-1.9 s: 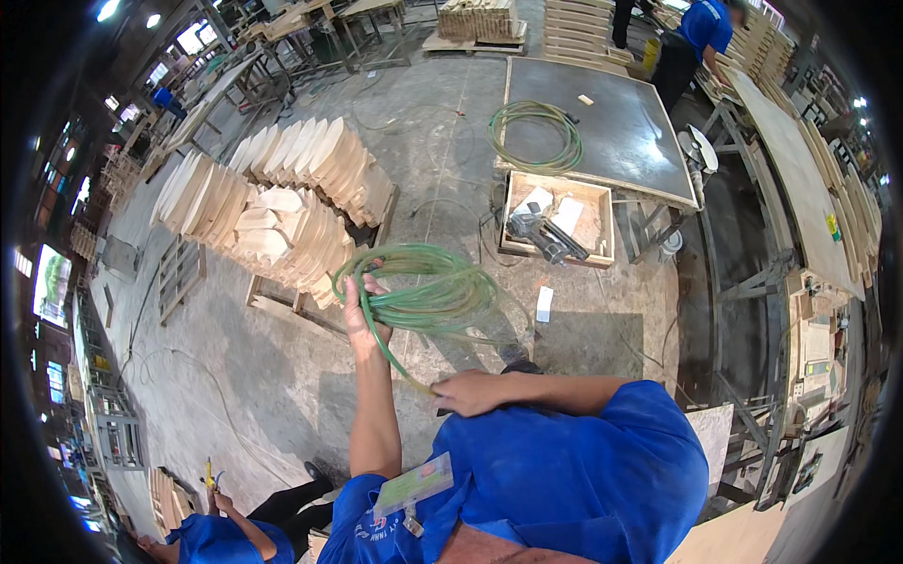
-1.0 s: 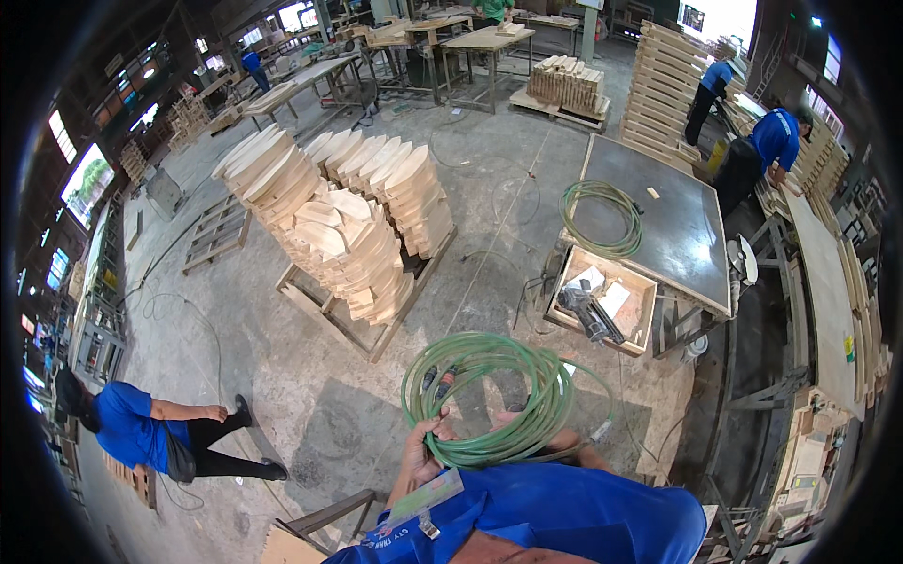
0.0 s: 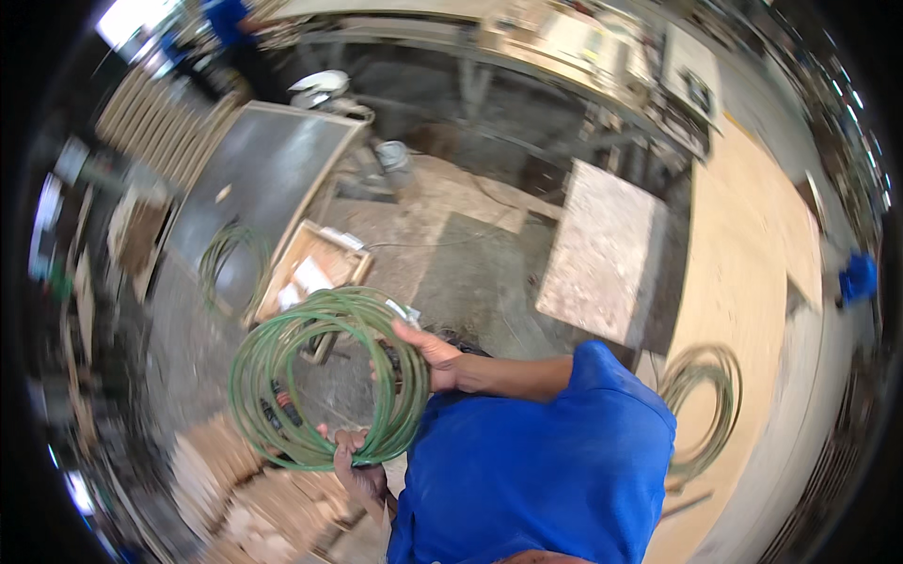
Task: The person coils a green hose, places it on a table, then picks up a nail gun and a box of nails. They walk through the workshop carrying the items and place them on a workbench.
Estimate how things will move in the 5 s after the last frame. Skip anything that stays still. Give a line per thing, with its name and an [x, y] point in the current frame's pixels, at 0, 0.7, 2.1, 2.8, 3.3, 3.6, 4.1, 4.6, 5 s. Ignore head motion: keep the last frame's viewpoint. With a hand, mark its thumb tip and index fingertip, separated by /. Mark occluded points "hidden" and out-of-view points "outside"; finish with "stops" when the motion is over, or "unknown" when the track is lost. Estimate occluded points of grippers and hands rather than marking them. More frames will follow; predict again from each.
thick green hose coil: [329, 378] [774, 403] [697, 411] hidden hidden hidden hidden hidden hidden
green hose with orange connector: hidden hidden hidden [264, 327] [264, 327] [277, 336] [249, 379] [282, 437] [286, 413]
left hand: [345, 447]/[321, 421] [518, 389]/[528, 374] [398, 425]/[401, 426] [354, 473]/[362, 474] [362, 485]/[375, 493] [332, 468]/[349, 475] [297, 461]/[318, 460] [198, 434]/[205, 426] [286, 435]/[293, 433]
right hand: [391, 327]/[375, 341] [724, 458]/[738, 440] [616, 334]/[622, 320] [353, 411]/[362, 407] [293, 364]/[300, 347] [288, 327]/[297, 308] [260, 407]/[263, 405] [361, 422]/[365, 419] [360, 381]/[370, 378]

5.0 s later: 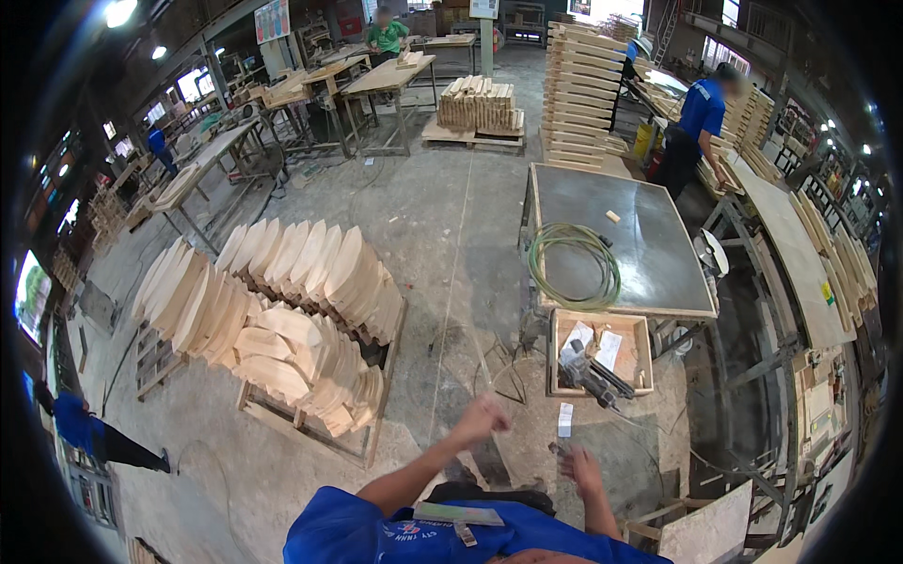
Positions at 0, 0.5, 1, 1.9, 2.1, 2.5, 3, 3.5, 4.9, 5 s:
green hose with orange connector: [487, 381] [578, 490] [682, 533] [590, 484] [573, 471] [597, 513] [599, 523] [545, 505] [621, 469] [632, 476]
left hand: [504, 408]/[506, 413] [566, 500]/[558, 470] [542, 501]/[536, 494] [589, 515]/[587, 504] [556, 495]/[551, 489] [615, 530]/[610, 520] [608, 536]/[604, 529] [556, 528]/[552, 521] [617, 542]/[609, 537] [614, 550]/[606, 544]
right hand: [573, 448]/[567, 450] [607, 536]/[594, 532] unknown

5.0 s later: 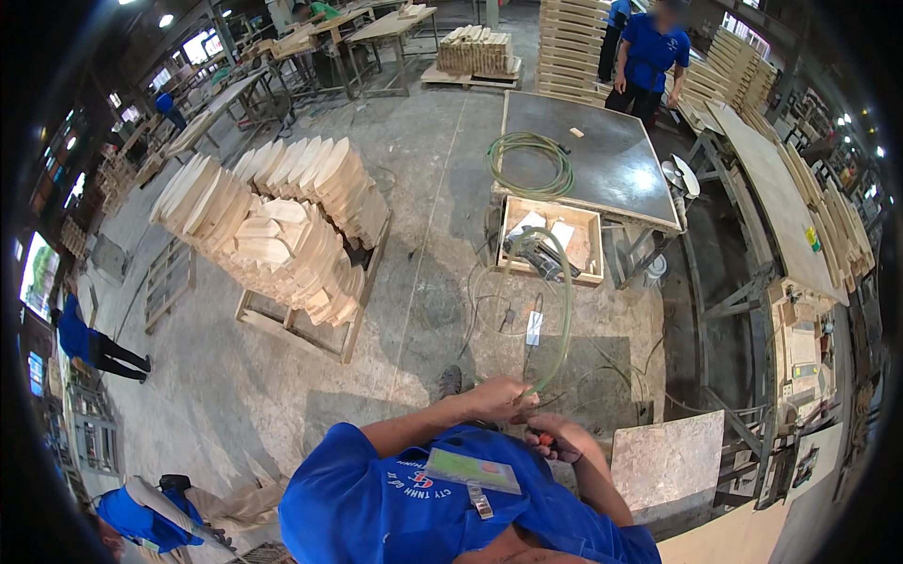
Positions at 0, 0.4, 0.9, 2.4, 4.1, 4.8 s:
green hose with orange connector: [562, 331] [542, 327] [487, 273] [584, 218] [304, 215] [302, 139]
left hand: [537, 403]/[532, 400] [532, 350]/[530, 368] [452, 246]/[476, 267] [466, 176]/[477, 188] [225, 197]/[230, 210] [221, 195]/[234, 206]
right hand: [533, 417]/[519, 423] [544, 385]/[544, 365] [500, 332]/[550, 303] [460, 323]/[438, 305] [554, 376]/[555, 381] [545, 313]/[542, 315]

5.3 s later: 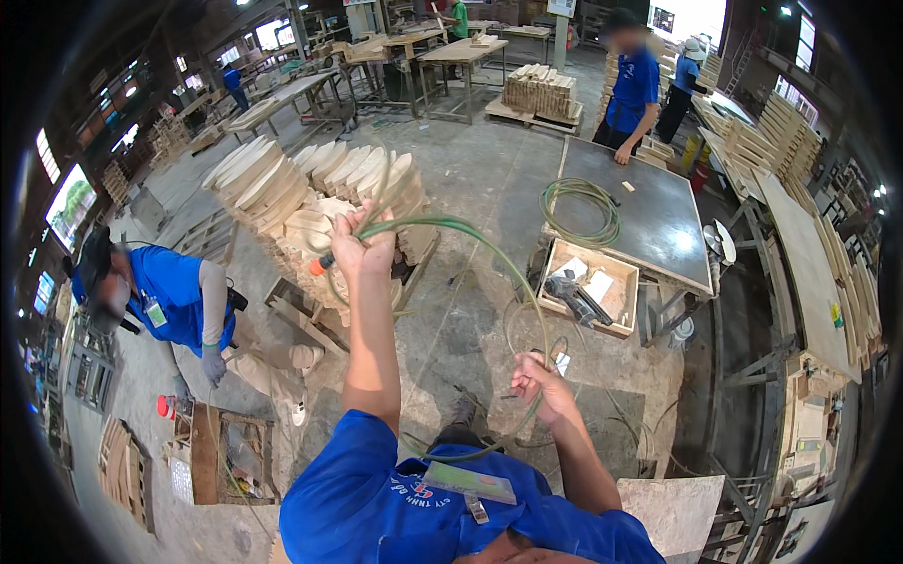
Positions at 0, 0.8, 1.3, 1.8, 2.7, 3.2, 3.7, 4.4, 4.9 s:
green hose with orange connector: [416, 233] [511, 348] [495, 287] [456, 294] [529, 333] [542, 210] [475, 280] [501, 371] [482, 329]
left hand: [333, 219]/[348, 219] [510, 375]/[507, 353] [443, 232]/[450, 254] [444, 258]/[461, 272] [531, 371]/[523, 375] [500, 163]/[508, 200] [423, 253]/[411, 274] [450, 366]/[470, 365] [454, 316]/[473, 297]
right hand: [527, 362]/[521, 360] [544, 350]/[535, 333] [538, 337]/[536, 336] [514, 318]/[482, 315] [574, 275]/[560, 284] [420, 414]/[416, 398] [568, 395]/[574, 390] [619, 377]/[613, 354] [475, 332]/[461, 312]

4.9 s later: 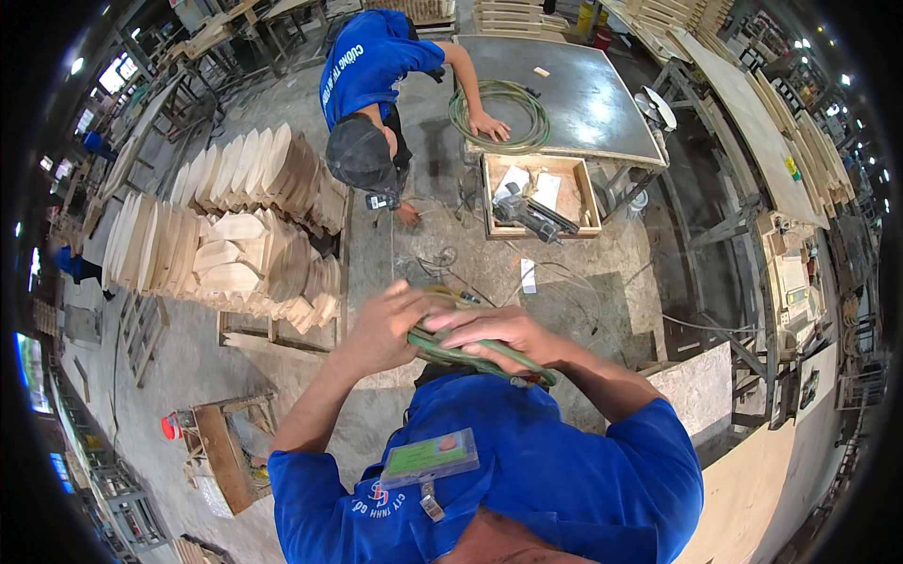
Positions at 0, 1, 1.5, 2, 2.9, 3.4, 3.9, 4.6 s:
green hose with orange connector: [473, 341] [365, 304] [388, 254] [411, 204] [405, 202] [298, 247] [274, 159] [279, 74]
olive green hose coil: [498, 116] [498, 116] [505, 114] [521, 107] [413, 184] [300, 218] [270, 148] [280, 71]
gray nail gun: [529, 214] [529, 214] [529, 214] [529, 214] [529, 214] [525, 209] [451, 213] [425, 209]
left hand: [429, 331]/[443, 303] [361, 313]/[359, 326] [390, 263]/[382, 274] [405, 207]/[399, 219] [349, 205]/[349, 208] [287, 247]/[287, 250] [266, 162]/[268, 167] [251, 69]/[259, 66]
right hand: [468, 352]/[444, 341] [487, 160]/[490, 144] [505, 151]/[505, 145] [515, 132]/[521, 130] [524, 236]/[531, 218] [534, 229]/[539, 221] [458, 231]/[471, 233] [415, 221]/[420, 237]

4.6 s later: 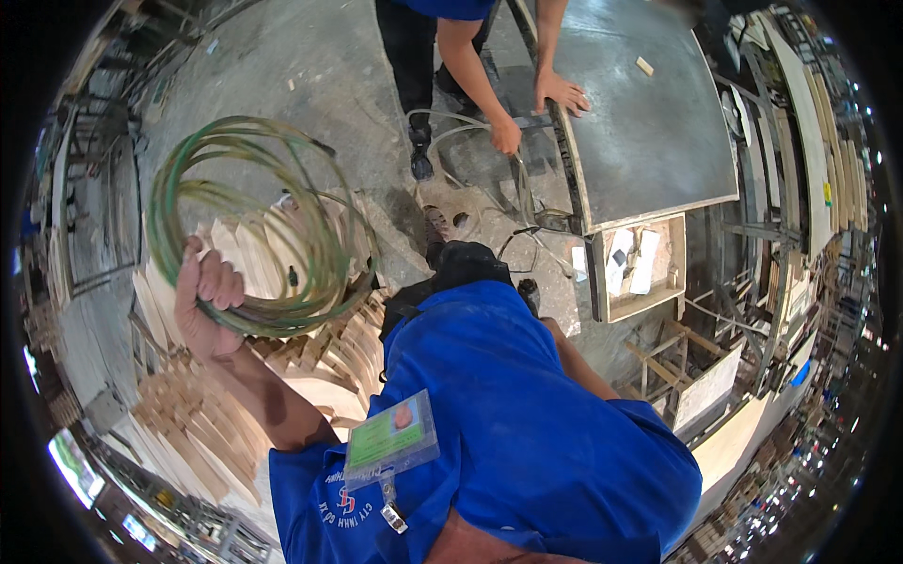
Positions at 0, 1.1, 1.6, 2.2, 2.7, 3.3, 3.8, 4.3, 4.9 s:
green hose with orange connector: [261, 228] [193, 100] [140, 123] [110, 122] [95, 141] [58, 139] hidden hidden hidden
olive green hose coil: [261, 228] [192, 92] [132, 107] [97, 104] [83, 129] hidden hidden hidden hidden
gray nail gun: [529, 295] hidden hidden hidden [198, 14] [150, 32] [124, 45] [121, 52] [97, 71]
left hand: [188, 259]/[197, 237] [141, 103]/[147, 99] [113, 140]/[117, 141] [95, 135]/[98, 137] [86, 151]/[89, 153] unknown
right hand: [525, 319]/[525, 324] [446, 212]/[457, 208] [372, 90]/[381, 96] [300, 29]/[309, 41] [214, 21]/[219, 23] [165, 69]/[174, 68] [140, 45]/[143, 49] [135, 52]/[141, 53] [111, 69]/[116, 68]

